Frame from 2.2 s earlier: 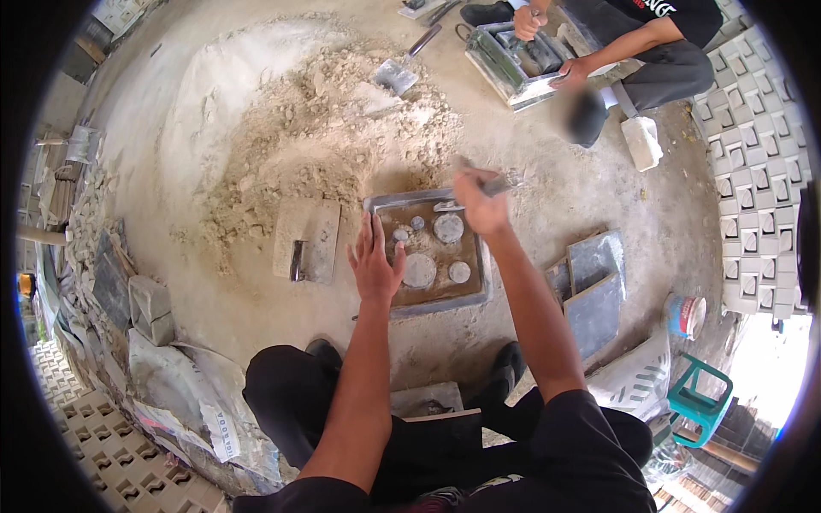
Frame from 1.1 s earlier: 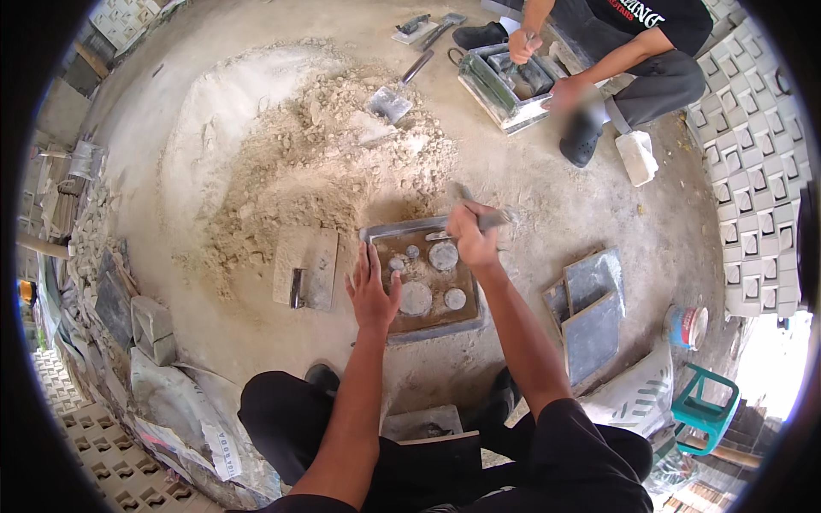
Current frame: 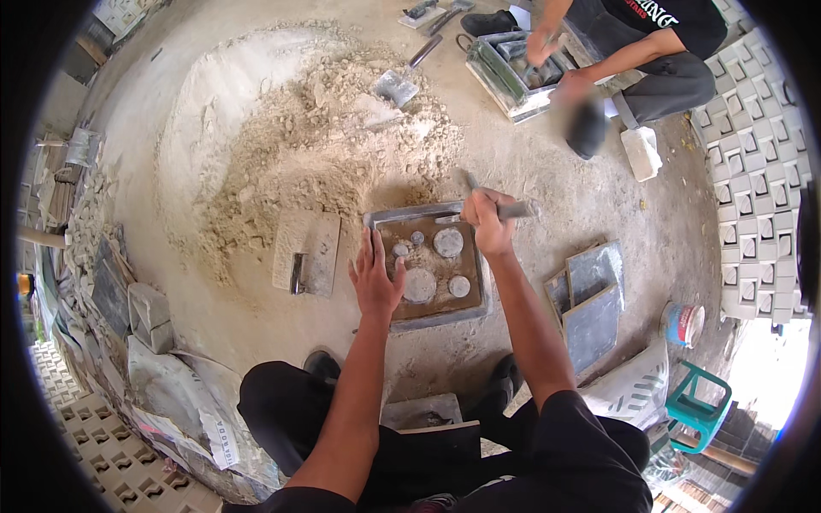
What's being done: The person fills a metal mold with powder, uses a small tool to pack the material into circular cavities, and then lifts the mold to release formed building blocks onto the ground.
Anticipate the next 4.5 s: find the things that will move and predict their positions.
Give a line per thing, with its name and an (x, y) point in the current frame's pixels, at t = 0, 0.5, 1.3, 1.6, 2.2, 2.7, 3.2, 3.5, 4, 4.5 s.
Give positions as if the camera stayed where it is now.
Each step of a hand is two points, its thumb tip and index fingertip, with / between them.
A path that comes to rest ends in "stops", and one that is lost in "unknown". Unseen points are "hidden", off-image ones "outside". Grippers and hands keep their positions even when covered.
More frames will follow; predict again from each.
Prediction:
metal tamper with flat rectangular head: (485, 213) (466, 213) (444, 240) (445, 244) (432, 241) (439, 238) (462, 248) (503, 301) (418, 299) (423, 294)
left hand: (399, 261)/(375, 231) (396, 260)/(375, 233) (374, 256)/(363, 245) (374, 256)/(365, 247) (374, 257)/(366, 251) (376, 258)/(366, 253) (379, 253)/(373, 251) (372, 249)/(371, 250) (379, 285)/(381, 287) (362, 282)/(377, 283)
right hand: (477, 193)/(484, 217) (450, 193)/(461, 217) (425, 208)/(430, 238) (430, 208)/(433, 243) (409, 228)/(418, 235) (420, 201)/(424, 235) (450, 224)/(451, 251) (504, 277)/(506, 304) (392, 303)/(399, 311) (387, 293)/(391, 297)

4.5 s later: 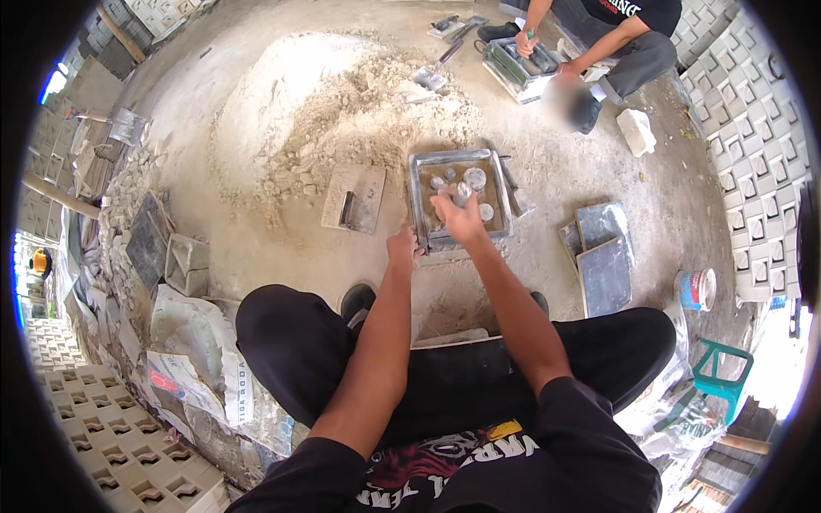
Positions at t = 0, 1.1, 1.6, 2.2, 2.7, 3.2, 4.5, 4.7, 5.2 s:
metal tamper with flat rectangular head: (459, 199) (449, 212) (442, 218) (456, 203) (473, 212) (486, 206) (498, 180) (503, 187) (500, 191)
right hand: (431, 197)/(434, 202) (425, 203)/(432, 215) (422, 205)/(430, 216) (434, 196)/(437, 210) (447, 199)/(449, 207) (464, 193)/(464, 201) (493, 160)/(486, 183) (498, 160)/(489, 185) (489, 164)/(484, 193)

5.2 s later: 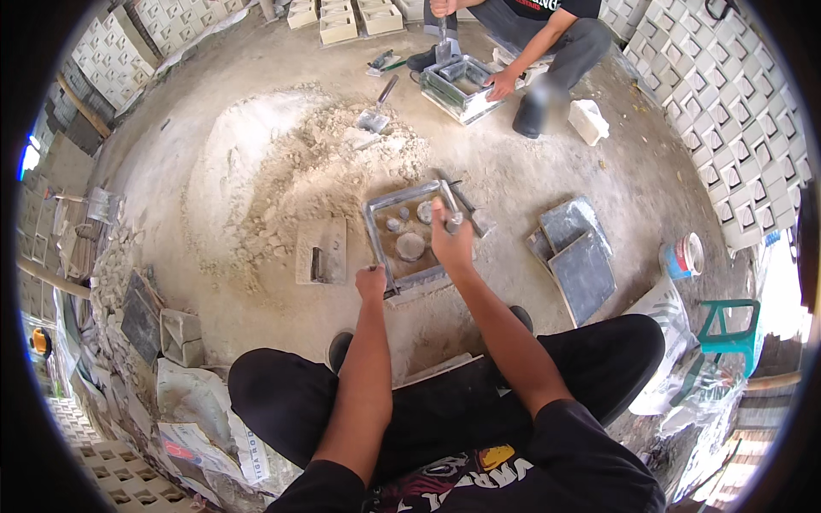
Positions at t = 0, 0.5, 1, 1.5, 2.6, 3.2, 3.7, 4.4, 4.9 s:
metal tamper with flat rectangular head: (450, 224) (455, 223) (455, 215) (459, 220) (441, 197) (451, 204) (451, 203) (467, 200) (465, 186)
left hand: (380, 266)/(377, 271) (386, 266)/(383, 272) (381, 265)/(379, 271) (388, 263)/(387, 269) (389, 266)/(387, 272) (386, 266)/(384, 271) (384, 268)/(381, 272) (393, 263)/(373, 246) (393, 261)/(373, 244)
right hand: (434, 202)/(436, 229) (438, 200)/(440, 225) (436, 190)/(437, 213) (449, 194)/(449, 219) (423, 175)/(423, 189) (433, 185)/(437, 206) (434, 177)/(437, 195) (465, 165)/(465, 192) (471, 150)/(464, 178)

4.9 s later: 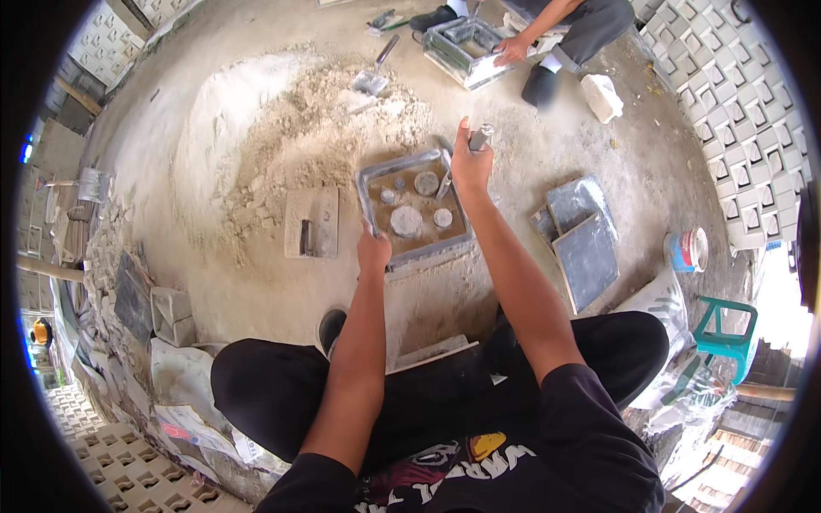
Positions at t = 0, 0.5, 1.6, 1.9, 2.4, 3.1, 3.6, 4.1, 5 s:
metal tamper with flat rectangular head: (463, 158) (457, 172) (446, 175) (466, 177) (457, 153) (425, 144) (405, 149) (381, 162) (389, 152)
right hand: (471, 119)/(462, 149) (455, 138)/(450, 168) (430, 152)/(440, 171) (457, 139)/(457, 168) (439, 123)/(448, 151) (404, 125)/(412, 139) (382, 134)/(389, 137) (363, 148)/(368, 160) (366, 142)/(375, 149)

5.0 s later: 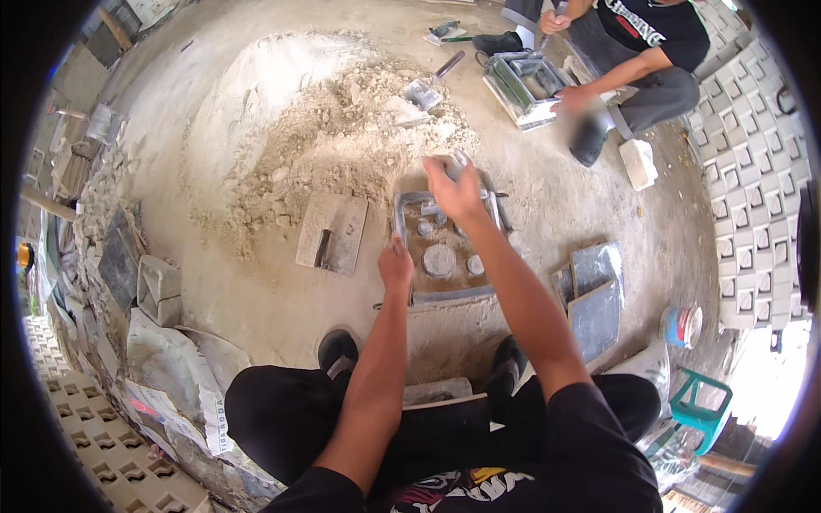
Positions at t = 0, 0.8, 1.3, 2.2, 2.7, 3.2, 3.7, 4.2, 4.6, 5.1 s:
metal tamper with flat rectangular head: (446, 182) (478, 175) (489, 174) (480, 197) (469, 220) (492, 231) (501, 231) (195, 220) (169, 239) (237, 259)
left hand: (398, 233)/(405, 252) (387, 239)/(392, 253) (387, 241)/(393, 256) (396, 236)/(392, 242) (404, 244)/(388, 234) (387, 258)/(369, 254) (283, 274)/(295, 285) (230, 178)/(269, 214) (180, 193)/(187, 213) (246, 224)/(249, 253)
right hand: (425, 166)/(431, 175) (460, 147)/(462, 165) (481, 142)/(477, 175) (471, 172)/(469, 201) (459, 189)/(465, 217) (488, 220)/(482, 232) (490, 232)/(497, 244) (129, 259)/(129, 217) (219, 288)/(224, 229) (296, 245)/(312, 255)

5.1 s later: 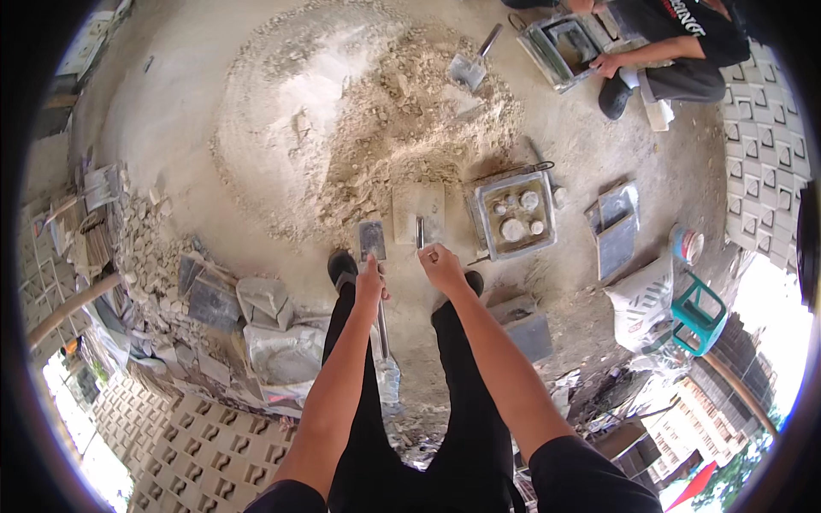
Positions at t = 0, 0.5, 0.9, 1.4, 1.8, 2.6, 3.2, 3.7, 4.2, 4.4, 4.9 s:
metal tamper with flat rectangular head: (377, 282) (382, 237) (376, 235) (386, 245) (427, 251) (452, 258) (450, 260) (438, 254) (376, 241) (370, 233) (371, 228)
flat rectangular float board with handle: (418, 214) (422, 209) (425, 210) (452, 228) (514, 239) (525, 223) (527, 223) (527, 238) (433, 231) (423, 207) (428, 204)
left hand: (371, 254)/(383, 273) (385, 214)/(387, 234) (374, 212)/(380, 232) (387, 220)/(392, 243) (430, 224)/(430, 248) (454, 227)/(455, 250) (453, 229)/(454, 252) (444, 223)/(443, 249) (376, 214)/(381, 237) (374, 205)/(377, 227) (373, 202)/(375, 231)
right hand: (419, 256)/(428, 255) (413, 212)/(423, 222) (418, 206)/(429, 212) (444, 237)/(454, 246) (505, 239)/(510, 249) (517, 217)/(520, 229) (520, 217)/(524, 228) (518, 228)/(521, 241) (425, 231)/(433, 239) (422, 205)/(430, 211) (423, 203)/(432, 221)

